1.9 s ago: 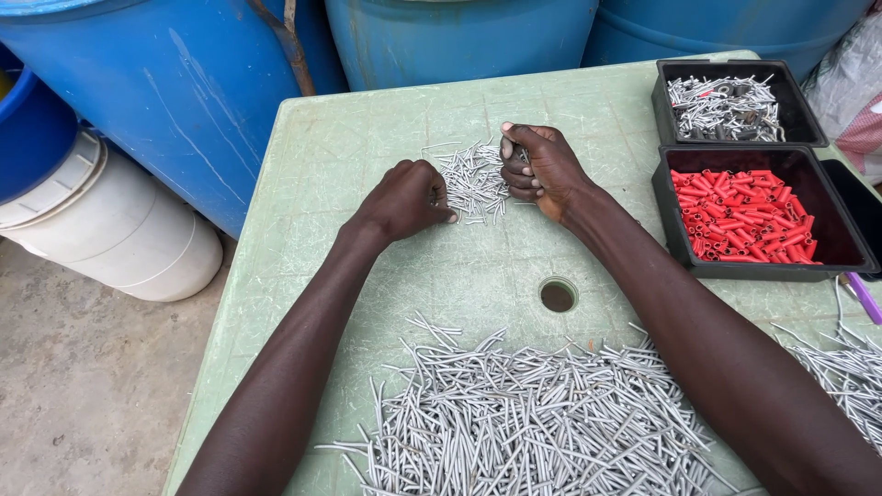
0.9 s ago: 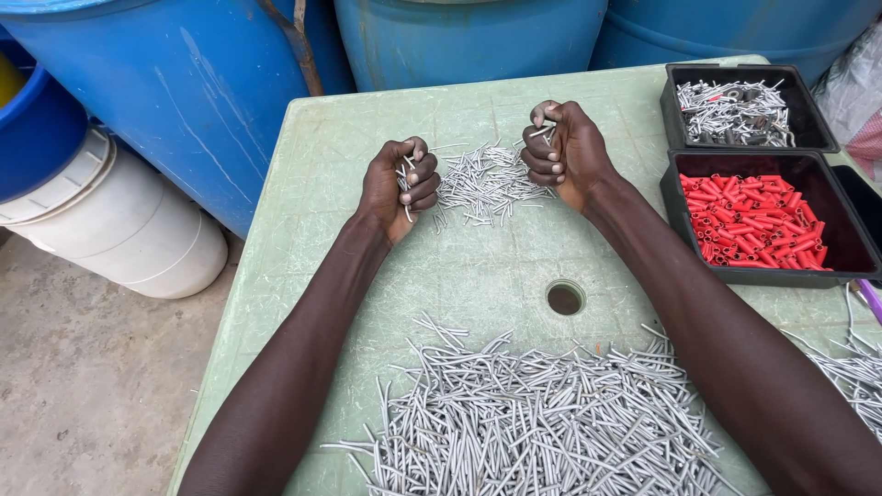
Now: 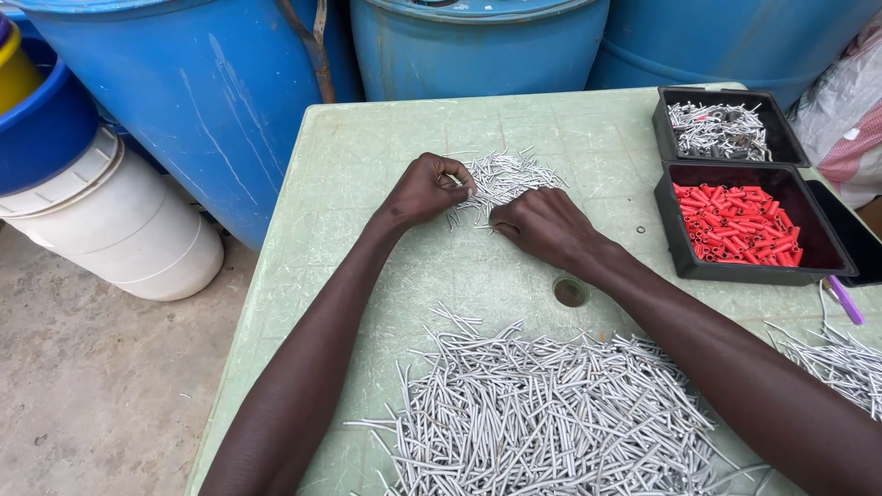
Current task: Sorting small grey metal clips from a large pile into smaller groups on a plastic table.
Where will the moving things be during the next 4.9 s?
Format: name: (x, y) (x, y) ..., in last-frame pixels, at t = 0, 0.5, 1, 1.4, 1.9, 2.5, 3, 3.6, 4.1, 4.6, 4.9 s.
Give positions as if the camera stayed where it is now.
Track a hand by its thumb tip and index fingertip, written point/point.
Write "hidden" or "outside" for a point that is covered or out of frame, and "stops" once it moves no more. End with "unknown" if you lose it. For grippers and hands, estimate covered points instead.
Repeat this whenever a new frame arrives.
bunch of grey metal clips: (452, 180) (460, 181) (469, 181) (651, 407) outside hidden hidden hidden hidden hidden hidden
bunch of grey metal clips: (531, 183) (541, 208) (551, 233) (705, 356) (761, 473) hidden hidden hidden hidden hidden hidden
left hand: (464, 198)/(474, 194) (471, 215)/(477, 214) (497, 200)/(492, 204) (672, 445)/(662, 448) outside outside outside (550, 313)/(569, 287) (470, 220)/(484, 195) (528, 182)/(545, 168) (533, 183)/(539, 180)
right hand: (503, 228)/(494, 223) (500, 233)/(503, 229) (546, 244)/(543, 249) (703, 372)/(707, 385) (782, 477)/(723, 435) outside/(844, 417) outside/(730, 458) (693, 393)/(688, 334) (681, 335)/(661, 294) (557, 182)/(544, 168) (556, 186)/(552, 183)

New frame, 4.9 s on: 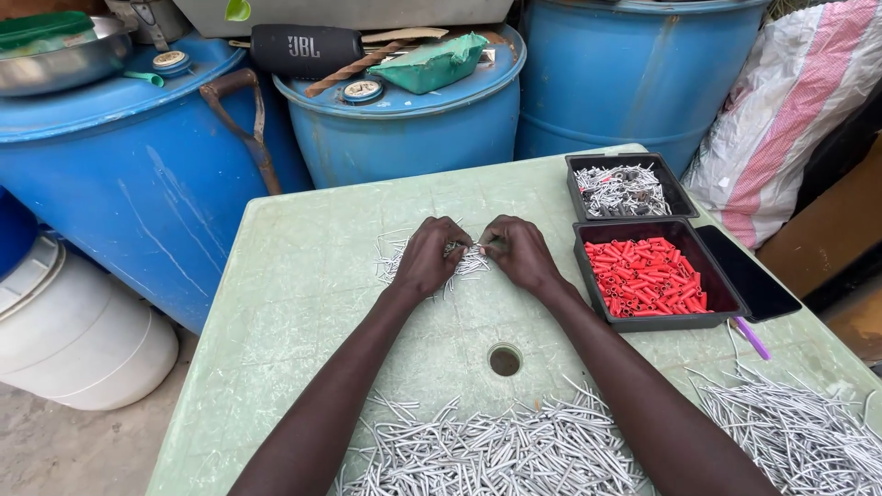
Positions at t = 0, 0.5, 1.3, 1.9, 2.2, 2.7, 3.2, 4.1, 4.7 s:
bunch of grey metal clips: hidden (495, 242) (487, 252) (485, 254) (522, 227) (485, 260) (490, 259) (482, 240) hidden
bunch of grey metal clips: hidden hidden hidden hidden hidden hidden hidden (405, 262) (370, 254)
left hand: (463, 251)/(468, 248) (468, 250)/(470, 249) (450, 272)/(460, 268) (452, 274)/(455, 267) (442, 266)/(453, 258) (453, 299)/(438, 291) (440, 285)/(438, 285) (416, 260)/(422, 258) (368, 245)/(376, 239)
right hand: (484, 252)/(481, 249) (474, 249)/(468, 241) (474, 263)/(472, 263) (479, 264)/(475, 263) (520, 212)/(513, 222) (467, 270)/(463, 271) (474, 271)/(470, 270) (471, 251)/(466, 247) (451, 302)/(455, 303)

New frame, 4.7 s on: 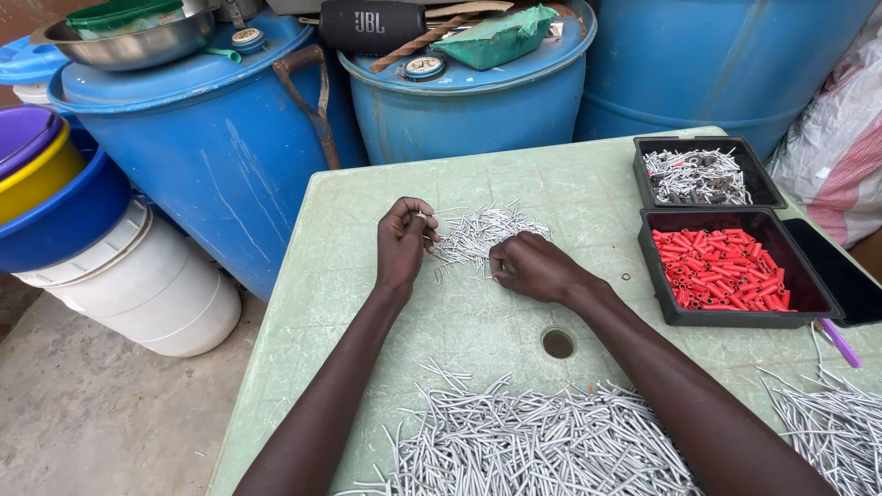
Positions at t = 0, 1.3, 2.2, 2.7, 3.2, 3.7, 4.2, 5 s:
bunch of grey metal clips: hidden (529, 230) (558, 221) (558, 229) (543, 226) (546, 232) (560, 230) (530, 236)
bunch of grey metal clips: (425, 227) (447, 236) hidden hidden (432, 241) (439, 237) (451, 237) (473, 238)
left hand: (423, 218)/(431, 213) (466, 241)/(470, 238) (434, 222)/(449, 234) (431, 262)/(441, 258) (443, 259)/(446, 253) (451, 248)/(456, 245) (452, 260)/(454, 265) (496, 242)/(499, 247)
right hand: (502, 280)/(506, 282) (505, 234)/(499, 228) (534, 209)/(535, 209) (540, 205)/(533, 222) (519, 224)/(517, 229) (531, 212)/(522, 222) (553, 196)/(547, 224) (501, 236)/(496, 230)

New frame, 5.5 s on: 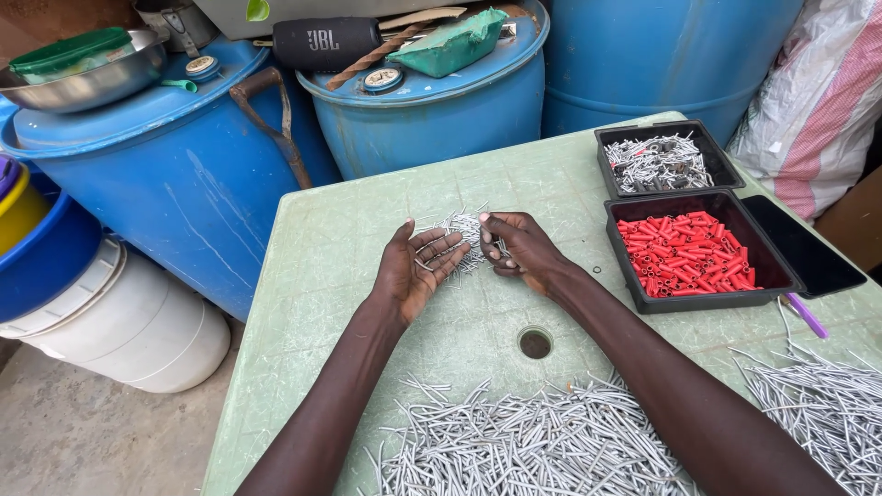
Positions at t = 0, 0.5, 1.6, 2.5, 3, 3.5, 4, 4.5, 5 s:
bunch of grey metal clips: (500, 245) (481, 233) hidden (519, 237) (517, 236) (517, 235) (518, 236) (514, 237) (489, 244)
bunch of grey metal clips: (426, 260) (435, 254) (410, 248) hidden hidden hidden hidden hidden (427, 253)
left hand: (412, 220)/(444, 233) (412, 208)/(440, 219) (431, 255)/(431, 257) (392, 283)/(394, 288) (397, 287)/(394, 282) (396, 288)/(404, 287) (401, 293)/(399, 290) (410, 285)/(401, 280) (457, 255)/(455, 250)
right hand: (478, 217)/(482, 237) (462, 238)/(459, 238) (476, 225)/(475, 239) (502, 208)/(498, 231) (499, 209)/(497, 235) (499, 209)/(497, 234) (501, 209)/(499, 235) (493, 216)/(491, 236) (460, 248)/(460, 252)

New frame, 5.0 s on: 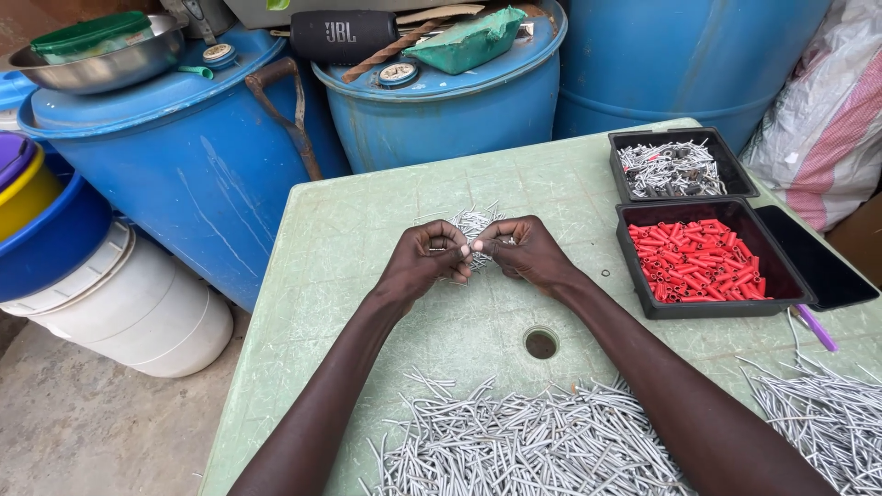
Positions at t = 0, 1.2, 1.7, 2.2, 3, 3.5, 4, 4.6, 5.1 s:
bunch of grey metal clips: (503, 241) hidden hidden (477, 183) (476, 199) (476, 208) (510, 208) (558, 373) outside
left hand: (471, 251)/(469, 246) (406, 226)/(423, 242) (399, 229)/(423, 247) (402, 230)/(423, 249) (400, 230)/(422, 249) (398, 230)/(421, 247) (403, 231)/(424, 248) (403, 234)/(423, 251) (403, 231)/(419, 256)
right hand: (474, 244)/(474, 249) (473, 207)/(465, 207) (472, 223)/(470, 216) (479, 188)/(475, 196) (473, 229)/(470, 214) (472, 218)/(474, 221) (510, 171)/(496, 190) (522, 394)/(549, 418) outside

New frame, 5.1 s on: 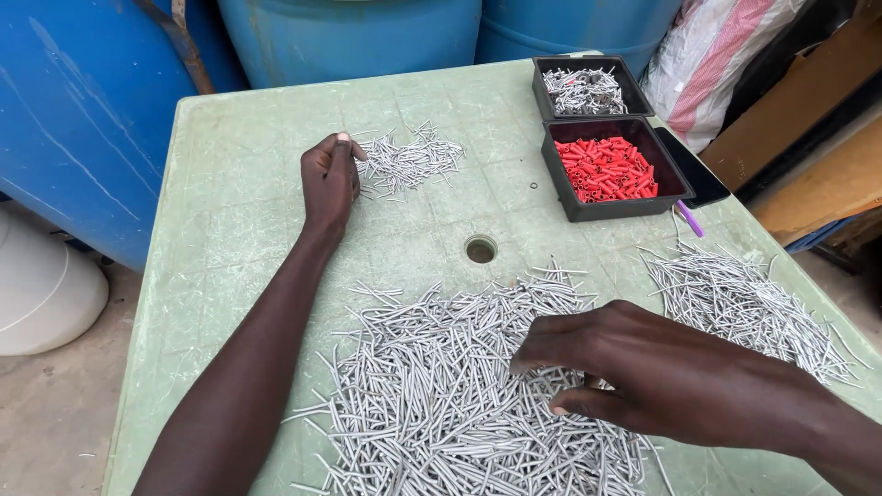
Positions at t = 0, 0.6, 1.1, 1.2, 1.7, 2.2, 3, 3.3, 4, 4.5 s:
bunch of grey metal clips: hidden hidden hidden hidden hidden hidden (372, 162) (354, 153) (327, 150) (320, 144)
left hand: (343, 133)/(363, 162) (346, 133)/(365, 160) (348, 135)/(368, 155) (349, 135)/(368, 155) (354, 136)/(372, 155) (356, 135)/(372, 156) (384, 144)/(389, 137) (351, 131)/(361, 132) (311, 130)/(322, 124) (318, 132)/(318, 119)
right hand: (552, 408)/(513, 364) (562, 382)/(524, 370) (471, 152)/(460, 150) (455, 153)/(444, 149) (445, 168)/(438, 164) (442, 182)/(435, 182) (388, 148)/(381, 148) (411, 189)/(401, 192) (366, 178)/(374, 177) (372, 191)/(375, 186)

